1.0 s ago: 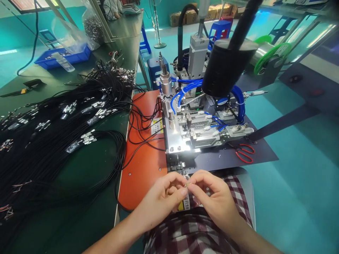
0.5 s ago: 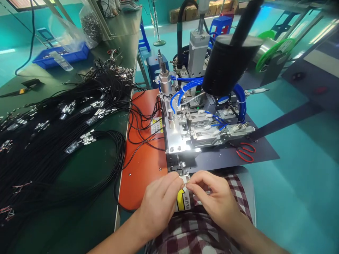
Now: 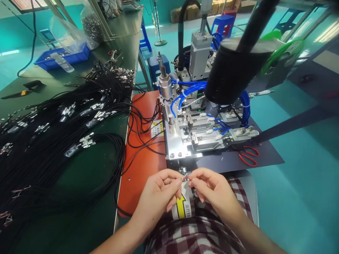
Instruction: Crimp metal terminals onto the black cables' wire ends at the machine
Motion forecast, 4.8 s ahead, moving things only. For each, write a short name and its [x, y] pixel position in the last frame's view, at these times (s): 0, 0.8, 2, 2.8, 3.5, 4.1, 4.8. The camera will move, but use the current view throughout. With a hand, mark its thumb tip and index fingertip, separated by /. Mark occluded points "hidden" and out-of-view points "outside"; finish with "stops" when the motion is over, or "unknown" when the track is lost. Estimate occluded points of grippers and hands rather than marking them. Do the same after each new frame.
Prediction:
black cable with stripped wire ends: [183, 179] [186, 183] [183, 185] [185, 183] [186, 185] [188, 189] [188, 190]
left hand: [184, 179]/[185, 182] [186, 180]/[186, 189] [183, 180]/[180, 191] [187, 186]/[185, 189] [187, 186]/[186, 190] [190, 189]/[187, 192] [189, 189]/[185, 193]
right hand: [189, 177]/[189, 181] [189, 178]/[189, 184] [189, 188]/[190, 196] [187, 182]/[190, 187] [189, 182]/[190, 188] [190, 186]/[193, 193] [190, 188]/[191, 193]

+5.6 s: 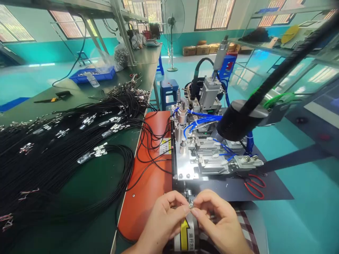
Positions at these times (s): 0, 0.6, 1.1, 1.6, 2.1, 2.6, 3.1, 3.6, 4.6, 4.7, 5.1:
black cable with stripped wire ends: [190, 207] [188, 207] [194, 213] [198, 228] [194, 215] [193, 206] [191, 204] [192, 208] stops
left hand: [192, 203]/[186, 210] [189, 201]/[187, 208] [198, 219]/[193, 216] [200, 233]/[198, 235] [196, 215]/[190, 219] [195, 206]/[189, 211] [194, 202]/[188, 210] [194, 206]/[189, 213] stops
right hand: [191, 208]/[194, 208] [197, 211]/[189, 206] [193, 211]/[197, 218] [197, 223]/[200, 229] [196, 212]/[199, 219] [194, 209]/[194, 212] [192, 204]/[195, 210] [198, 214]/[198, 218] [193, 206]/[196, 211] [197, 206]/[197, 207] [200, 214]/[197, 214]

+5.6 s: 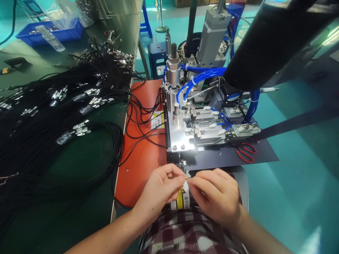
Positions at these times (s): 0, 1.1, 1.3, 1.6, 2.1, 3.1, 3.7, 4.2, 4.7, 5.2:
black cable with stripped wire ends: [186, 178] [188, 177] [189, 179] [186, 175] [183, 163] stops
left hand: [187, 176]/[184, 181] [189, 178]/[185, 186] [187, 184]/[189, 187] [185, 176]/[186, 172] [176, 168]/[184, 165] stops
right hand: [193, 182]/[190, 186] [193, 179]/[191, 186] [193, 177]/[196, 188] [192, 170]/[196, 179] [188, 159]/[191, 167] [188, 160]/[190, 166] stops

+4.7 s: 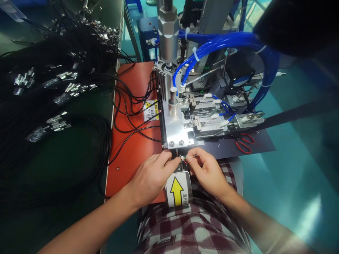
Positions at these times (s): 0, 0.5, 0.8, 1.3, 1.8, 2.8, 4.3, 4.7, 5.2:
right hand: [188, 156]/[188, 162] [188, 157]/[189, 162] [186, 157]/[188, 163] [188, 156]/[189, 162] [187, 158]/[188, 164] [187, 157]/[186, 158] [186, 156]/[187, 162] [187, 163]/[187, 167] [188, 158]/[189, 164]

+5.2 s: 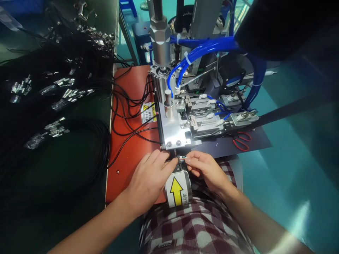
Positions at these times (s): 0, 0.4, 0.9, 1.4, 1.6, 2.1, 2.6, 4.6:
black cable with stripped wire ends: [179, 159] [178, 159] [180, 159] [179, 158] [173, 159] [168, 160] [167, 160] [144, 139]
left hand: [169, 166]/[176, 161] [168, 172]/[178, 162] [170, 172]/[179, 160] [169, 166]/[178, 161] [161, 177]/[174, 163] [152, 185]/[153, 165] [151, 186]/[153, 166] [103, 197]/[120, 179]
right hand: [187, 158]/[187, 164] [183, 155]/[185, 160] [183, 154]/[185, 162] [184, 152]/[185, 163] [183, 154]/[185, 163] [183, 154]/[184, 162] [205, 156]/[201, 161] outside/[140, 245]

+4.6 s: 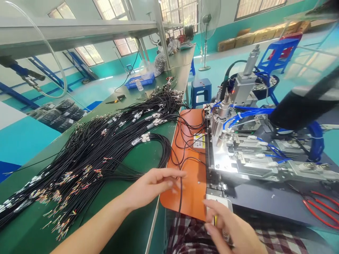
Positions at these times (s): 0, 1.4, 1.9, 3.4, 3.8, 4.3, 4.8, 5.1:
black cable with stripped wire ends: [181, 185] [232, 201] [232, 199] [227, 194] [227, 193] [230, 201] [227, 194] [226, 194]
left hand: [175, 178]/[182, 174] [231, 200]/[235, 208] [234, 198]/[237, 208] [228, 190]/[225, 199] [230, 189]/[225, 197] [234, 198]/[226, 203] [228, 192]/[225, 199] [226, 189]/[224, 196]
right hand: [202, 223]/[197, 214] [245, 194]/[238, 197] [241, 195]/[236, 201] [230, 200]/[230, 207] [230, 193]/[232, 201] [231, 191]/[232, 200] [228, 194]/[230, 200] [227, 194]/[229, 200]

